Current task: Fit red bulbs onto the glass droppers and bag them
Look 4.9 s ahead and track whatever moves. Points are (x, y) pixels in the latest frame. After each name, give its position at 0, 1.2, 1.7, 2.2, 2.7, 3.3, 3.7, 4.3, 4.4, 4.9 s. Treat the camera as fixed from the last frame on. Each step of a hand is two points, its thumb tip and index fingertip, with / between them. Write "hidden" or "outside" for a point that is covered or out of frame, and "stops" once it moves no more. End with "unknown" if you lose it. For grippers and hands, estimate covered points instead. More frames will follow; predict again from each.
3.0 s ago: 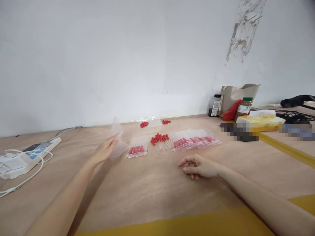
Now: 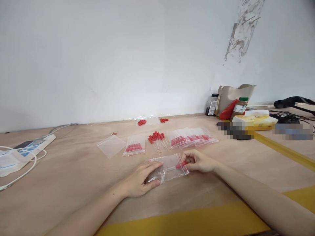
glass dropper with red bulb: hidden hidden (194, 148) (180, 160) (172, 169) hidden hidden hidden hidden hidden
glass dropper with red bulb: hidden hidden hidden hidden hidden hidden (170, 139) (192, 148) (190, 148) (182, 160)
left hand: (159, 183)/(164, 164) (154, 179)/(162, 170) (155, 177)/(162, 170) (156, 177)/(161, 164) (156, 177)/(162, 166) (156, 177)/(162, 167) (156, 178)/(162, 167) (156, 177)/(162, 167) (156, 177)/(162, 165) (156, 176)/(161, 162)

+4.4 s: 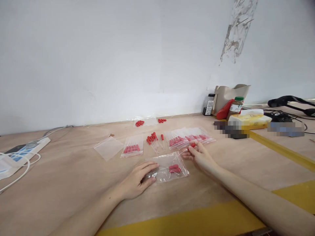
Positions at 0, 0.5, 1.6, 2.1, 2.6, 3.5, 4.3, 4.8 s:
glass dropper with red bulb: (188, 149) (180, 161) (166, 162) (166, 162) (166, 162) (166, 162) hidden hidden
glass dropper with red bulb: (163, 141) (163, 141) (163, 141) (175, 144) (189, 147) (175, 159) hidden hidden
right hand: (188, 145)/(190, 144) (184, 162)/(182, 160) (173, 142)/(173, 142) unknown

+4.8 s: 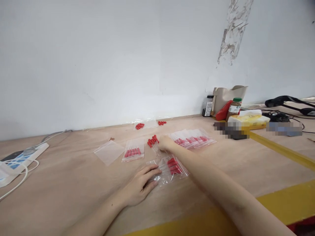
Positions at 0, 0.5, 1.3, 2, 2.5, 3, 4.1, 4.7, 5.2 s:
clear zip bag: (169, 169) (171, 169) (173, 169) (173, 171) (172, 172) (174, 173) (175, 141) (171, 144) (174, 140)
clear zip bag: (109, 152) (109, 152) (109, 152) (109, 152) (109, 152) (109, 152) (108, 150) (141, 166) (153, 178)
glass dropper with red bulb: hidden hidden (187, 150) (184, 161) (176, 165) hidden hidden hidden hidden
left hand: (156, 182)/(163, 172) (156, 181)/(163, 172) (156, 181)/(163, 171) (156, 181)/(164, 171) (156, 181)/(164, 169) (156, 183)/(165, 172) (112, 155)/(112, 155) (140, 167)/(137, 176) (151, 190)/(160, 177)

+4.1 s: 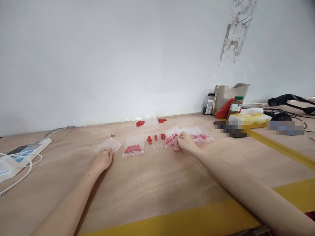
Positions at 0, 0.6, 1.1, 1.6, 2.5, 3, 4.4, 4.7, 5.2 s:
clear zip bag: (108, 146) (140, 161) (152, 173) (160, 183) (150, 177) (150, 173) (163, 172) (167, 177) (168, 173)
glass dropper with red bulb: hidden hidden hidden hidden (182, 150) (177, 154) hidden (178, 172) (171, 172)
left hand: (113, 151)/(112, 151) (140, 163)/(136, 171) (150, 184)/(159, 172) (149, 173)/(146, 159) (157, 171)/(163, 161) (156, 179)/(159, 162) (173, 178)/(175, 167) (166, 186)/(168, 168) (161, 187)/(164, 172)
right hand: (174, 138)/(177, 138) (178, 142)/(179, 145) (157, 138)/(159, 138) (157, 140)/(157, 137) (186, 144)/(190, 139) (180, 148)/(183, 143) (176, 172)/(175, 176) (180, 181)/(178, 176) (178, 173)/(178, 168)

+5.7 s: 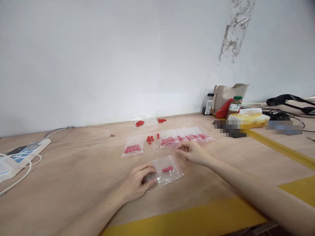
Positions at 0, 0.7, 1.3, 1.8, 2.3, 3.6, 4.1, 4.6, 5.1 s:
glass dropper with red bulb: (158, 140) (161, 133) (189, 152) (187, 153) (177, 166) hidden hidden hidden hidden
left hand: (156, 179)/(159, 173) (153, 181)/(160, 171) (155, 180)/(163, 171) (156, 180)/(162, 168) (155, 181)/(161, 164) (155, 181)/(162, 172) stops
right hand: (176, 151)/(175, 153) (161, 131)/(161, 128) (191, 145)/(193, 139) (189, 147)/(192, 143) (182, 166)/(182, 164) unknown

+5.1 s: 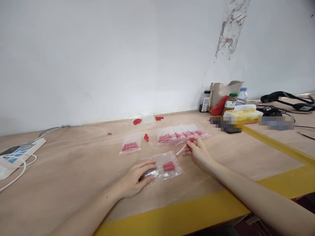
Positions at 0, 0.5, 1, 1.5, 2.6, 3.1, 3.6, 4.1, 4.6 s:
glass dropper with red bulb: (186, 147) (179, 154) (175, 160) (163, 162) hidden hidden hidden hidden hidden
glass dropper with red bulb: (149, 141) (149, 141) (149, 141) (149, 141) (149, 141) (160, 142) (172, 143) (185, 144) (174, 155)
right hand: (186, 141)/(190, 140) (180, 150)/(182, 148) (179, 159)/(182, 154) (173, 159)/(170, 158) (156, 141)/(155, 140) unknown

